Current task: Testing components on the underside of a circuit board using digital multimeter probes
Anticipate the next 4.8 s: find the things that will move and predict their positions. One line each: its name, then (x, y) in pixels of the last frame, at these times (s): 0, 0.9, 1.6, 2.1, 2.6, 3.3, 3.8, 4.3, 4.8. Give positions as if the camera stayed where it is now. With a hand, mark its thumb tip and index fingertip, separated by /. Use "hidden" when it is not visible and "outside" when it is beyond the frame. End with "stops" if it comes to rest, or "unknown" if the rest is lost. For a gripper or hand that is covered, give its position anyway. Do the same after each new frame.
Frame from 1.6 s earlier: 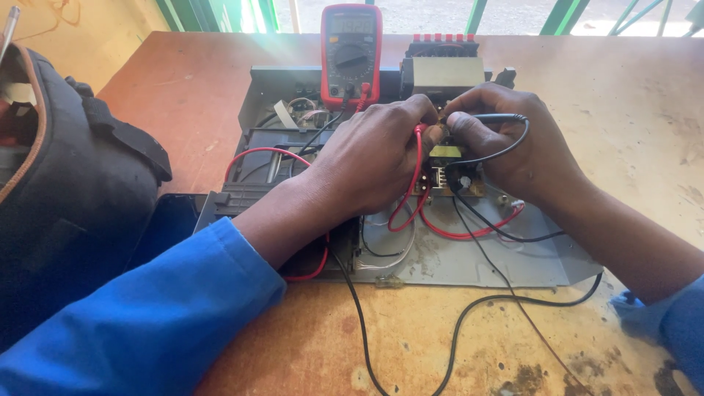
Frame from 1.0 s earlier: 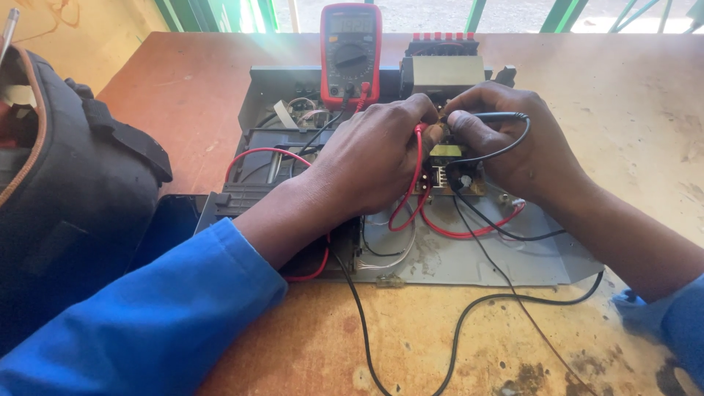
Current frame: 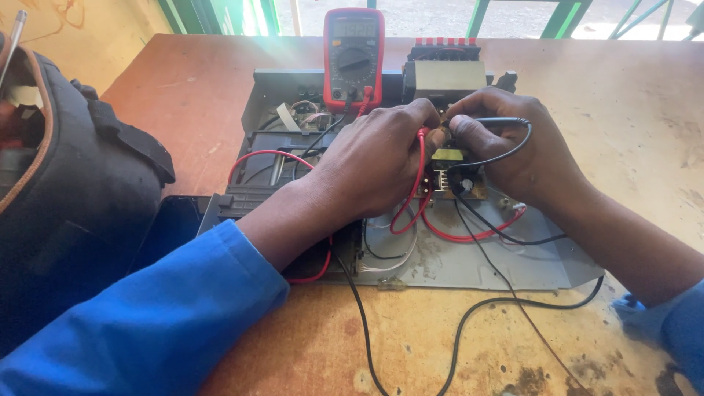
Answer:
red multimeter probe: (422, 133) (423, 133) (423, 133) (428, 124) (435, 119) stops
black multimeter probe: (495, 121) (495, 121) (495, 121) (506, 112) (509, 104) (506, 108) (505, 110) stops
left hand: (445, 134)/(427, 138) (444, 136)/(427, 138) (444, 135)/(429, 137) (450, 129)/(424, 140) (452, 130)/(416, 147) (449, 130)/(413, 146) stops
right hand: (457, 119)/(449, 123) (457, 120)/(450, 124) (457, 122)/(449, 124) (467, 113)/(457, 116) stops

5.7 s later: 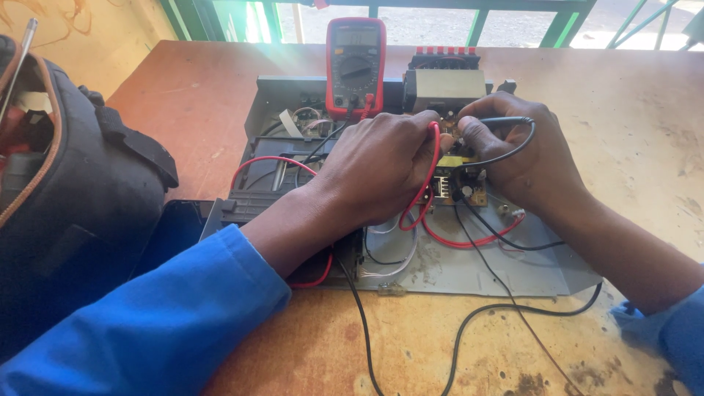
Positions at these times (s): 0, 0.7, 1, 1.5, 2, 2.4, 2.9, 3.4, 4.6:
red multimeter probe: (435, 126) (433, 119) (433, 115) (422, 113) (422, 127) (424, 131) (425, 140) (431, 146) (443, 150)
black multimeter probe: (500, 120) (500, 121) (499, 121) (496, 130) (500, 121) (485, 116) (484, 112) (477, 117) (463, 128)
left hand: (451, 137)/(415, 156) (450, 130)/(414, 150) (450, 128)/(416, 147) (439, 118)/(424, 127) (421, 129)/(423, 127) (415, 134)/(420, 134) (444, 136)/(436, 134) (438, 144)/(443, 131) (432, 157)/(443, 127)
right hand: (464, 121)/(461, 127) (465, 122)/(461, 127) (464, 124)/(461, 126) (460, 130)/(459, 128) (459, 130)/(458, 127) (457, 129)/(452, 123) (459, 123)/(454, 116) (456, 129)/(452, 111) (447, 137)/(449, 116)

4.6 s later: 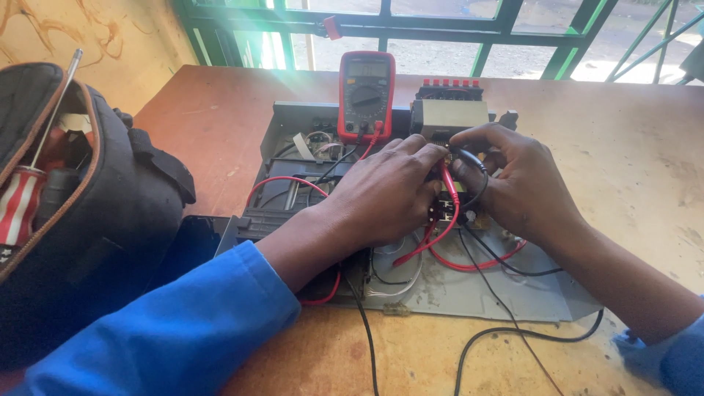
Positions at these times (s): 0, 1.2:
black multimeter probe: (466, 156) (480, 162)
left hand: (437, 183)/(447, 154) (430, 178)/(463, 156)
right hand: (451, 164)/(452, 144) (476, 149)/(459, 150)

